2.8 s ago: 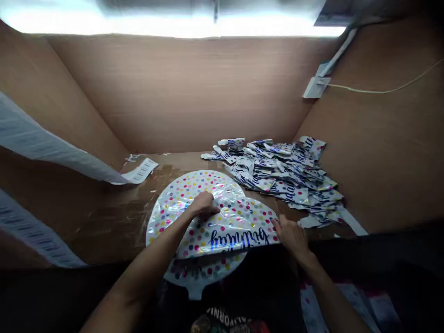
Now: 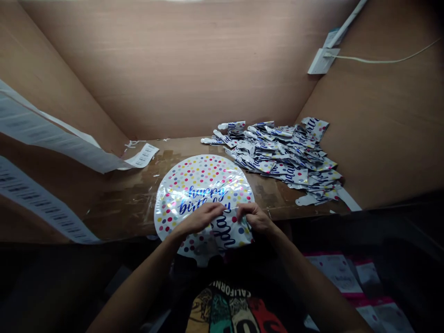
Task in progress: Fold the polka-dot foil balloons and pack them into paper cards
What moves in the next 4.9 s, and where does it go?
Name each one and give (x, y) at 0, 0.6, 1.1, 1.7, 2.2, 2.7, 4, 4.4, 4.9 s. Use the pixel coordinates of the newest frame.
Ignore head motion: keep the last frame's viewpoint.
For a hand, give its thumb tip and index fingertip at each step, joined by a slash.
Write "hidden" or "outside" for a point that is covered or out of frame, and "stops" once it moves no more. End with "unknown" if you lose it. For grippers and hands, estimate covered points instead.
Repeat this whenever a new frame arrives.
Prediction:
polka-dot foil balloon: (232, 228) (264, 134) hidden hidden hidden hidden hidden hidden hidden
polka-dot foil balloon: (203, 197) (203, 197) (197, 192) (184, 181) (195, 180) (195, 177) (223, 203) (226, 199) (241, 202)
left hand: (224, 212)/(222, 220) (207, 233)/(212, 222) (204, 207)/(202, 212) (174, 207)/(183, 199) (165, 181)/(168, 183) (184, 183)/(181, 176) (199, 222)/(205, 222) (213, 198)/(207, 191) (229, 204)/(229, 200)
right hand: (240, 216)/(240, 219) (273, 125)/(276, 128) (220, 223)/(219, 212) (222, 175)/(224, 178) (239, 176)/(238, 179) (236, 172)/(239, 174) (252, 217)/(244, 217) (246, 195)/(249, 197) (241, 204)/(238, 201)

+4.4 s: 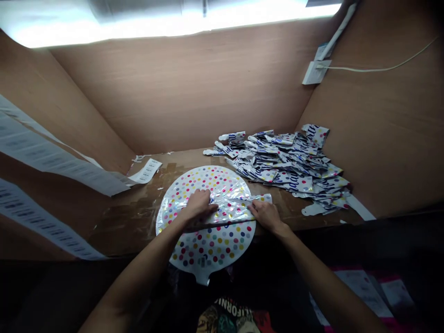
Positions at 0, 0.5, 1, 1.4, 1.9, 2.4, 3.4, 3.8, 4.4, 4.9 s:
polka-dot foil balloon: (228, 211) (237, 217) (239, 234) (229, 225) (233, 229) (262, 141) hidden hidden hidden hidden
polka-dot foil balloon: (208, 236) (208, 236) (208, 236) (208, 236) (208, 236) (208, 236) (206, 208) (205, 199) (208, 188) (235, 211)
left hand: (216, 209)/(210, 202) (231, 216)/(232, 211) (229, 222)/(227, 224) (224, 225)/(223, 221) (229, 219)/(221, 231) (203, 247)/(200, 241) (195, 237)/(198, 215) (171, 213)/(176, 213) (192, 193)/(189, 185) (217, 200)/(207, 192)
right hand: (250, 205)/(253, 207) (243, 215)/(241, 212) (248, 208)/(243, 204) (242, 226)/(239, 218) (234, 218)/(233, 221) (274, 127)/(273, 127) (216, 219)/(228, 224) (234, 220)/(228, 205) (240, 186)/(243, 187) (275, 211)/(280, 213)

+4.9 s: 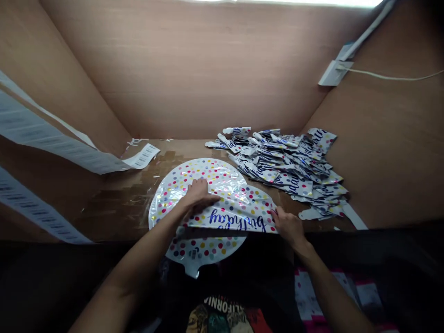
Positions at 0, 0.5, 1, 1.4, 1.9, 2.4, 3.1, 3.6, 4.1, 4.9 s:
polka-dot foil balloon: (232, 209) (251, 203) (225, 211) (233, 216) (246, 220) (230, 229) (237, 234) (268, 150) (265, 158) hidden
polka-dot foil balloon: (194, 213) (194, 213) (194, 213) (194, 213) (194, 213) (194, 213) (194, 213) (194, 213) (194, 213) (202, 198)
left hand: (215, 197)/(205, 187) (215, 202)/(215, 205) (194, 219)/(192, 220) (227, 210)/(222, 208) (226, 217)/(222, 220) (226, 227)/(226, 226) (224, 219)/(217, 231) (206, 260)/(219, 232) (216, 250)/(222, 224) (214, 210)/(212, 205)
right hand: (272, 214)/(277, 215) (272, 194)/(272, 175) (253, 212)/(255, 217) (261, 209)/(263, 211) (242, 215)/(240, 210) (241, 215)/(236, 209) (245, 207)/(243, 211) (259, 148)/(266, 140) (254, 157)/(261, 150) (220, 213)/(224, 217)

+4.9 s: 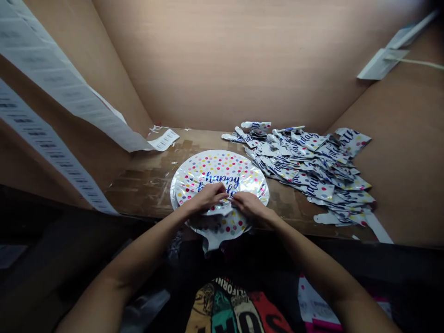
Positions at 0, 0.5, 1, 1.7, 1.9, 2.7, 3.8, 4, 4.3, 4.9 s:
polka-dot foil balloon: (221, 183) (219, 182) (221, 173) (245, 195) (244, 204) (236, 200) (242, 210) (243, 211) (239, 212) (241, 224)
left hand: (226, 199)/(225, 194) (180, 193)/(191, 191) (188, 171)/(183, 176) (210, 175)/(203, 170) (231, 191)/(222, 182) (206, 206)/(207, 208) (238, 204)/(239, 202) (232, 196)/(238, 200) (240, 218)/(237, 214) (242, 212)/(231, 222)
right hand: (232, 202)/(235, 207) (248, 205)/(239, 192) (259, 176)/(259, 183) (286, 201)/(290, 204) (286, 210)/(290, 213) (269, 213)/(264, 215) (252, 204)/(253, 203) (253, 202)/(253, 204) (255, 204)/(250, 198) (248, 213)/(243, 213)

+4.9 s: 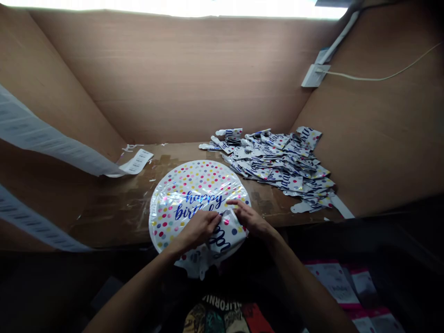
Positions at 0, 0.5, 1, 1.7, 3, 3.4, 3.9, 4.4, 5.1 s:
polka-dot foil balloon: (226, 229) (256, 142) hidden hidden hidden hidden hidden hidden hidden
polka-dot foil balloon: (198, 203) (198, 203) (194, 202) (192, 197) (233, 207) (242, 192) (216, 210) (217, 211) (228, 214)
left hand: (224, 217)/(216, 230) (199, 236)/(196, 231) (198, 228)/(199, 215) (168, 201)/(163, 211) (213, 195)/(205, 186) (217, 190)/(213, 189) (190, 234)/(193, 238) (201, 209)/(196, 203) (214, 211)/(213, 211)
right hand: (230, 217)/(226, 218) (263, 137)/(264, 138) (217, 210)/(222, 217) (242, 206)/(237, 205) (274, 210)/(277, 212) (256, 192)/(256, 177) (250, 224)/(241, 224) (235, 204)/(238, 204) (233, 208)/(230, 206)

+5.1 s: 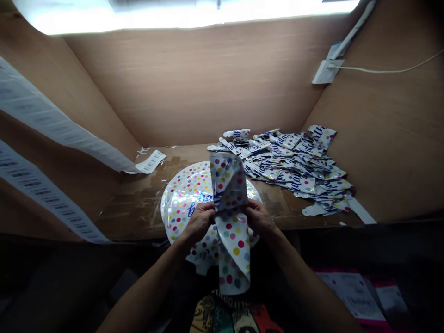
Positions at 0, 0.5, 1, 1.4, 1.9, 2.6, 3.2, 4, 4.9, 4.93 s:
polka-dot foil balloon: (231, 213) (224, 221) (231, 230) (279, 130) hidden hidden hidden hidden hidden hidden
polka-dot foil balloon: (198, 203) (198, 203) (198, 203) (198, 203) (208, 199) (201, 200) (204, 199) (206, 202) (238, 202) (240, 202)
left hand: (220, 211)/(220, 212) (225, 223)/(224, 218) (229, 217)/(222, 228) (212, 240)/(217, 231) (213, 217)/(210, 221) (204, 228)/(204, 200) (175, 213)/(181, 213) (178, 199)/(182, 198) (176, 188)/(175, 185) (178, 186)/(177, 183)
right hand: (239, 208)/(236, 207) (237, 216)/(233, 210) (235, 216)/(233, 220) (294, 125)/(288, 133) (225, 227)/(230, 224) (223, 198)/(233, 205) (253, 203)/(249, 207) (252, 210)/(247, 208) (288, 206)/(291, 208) (289, 208)/(293, 210)

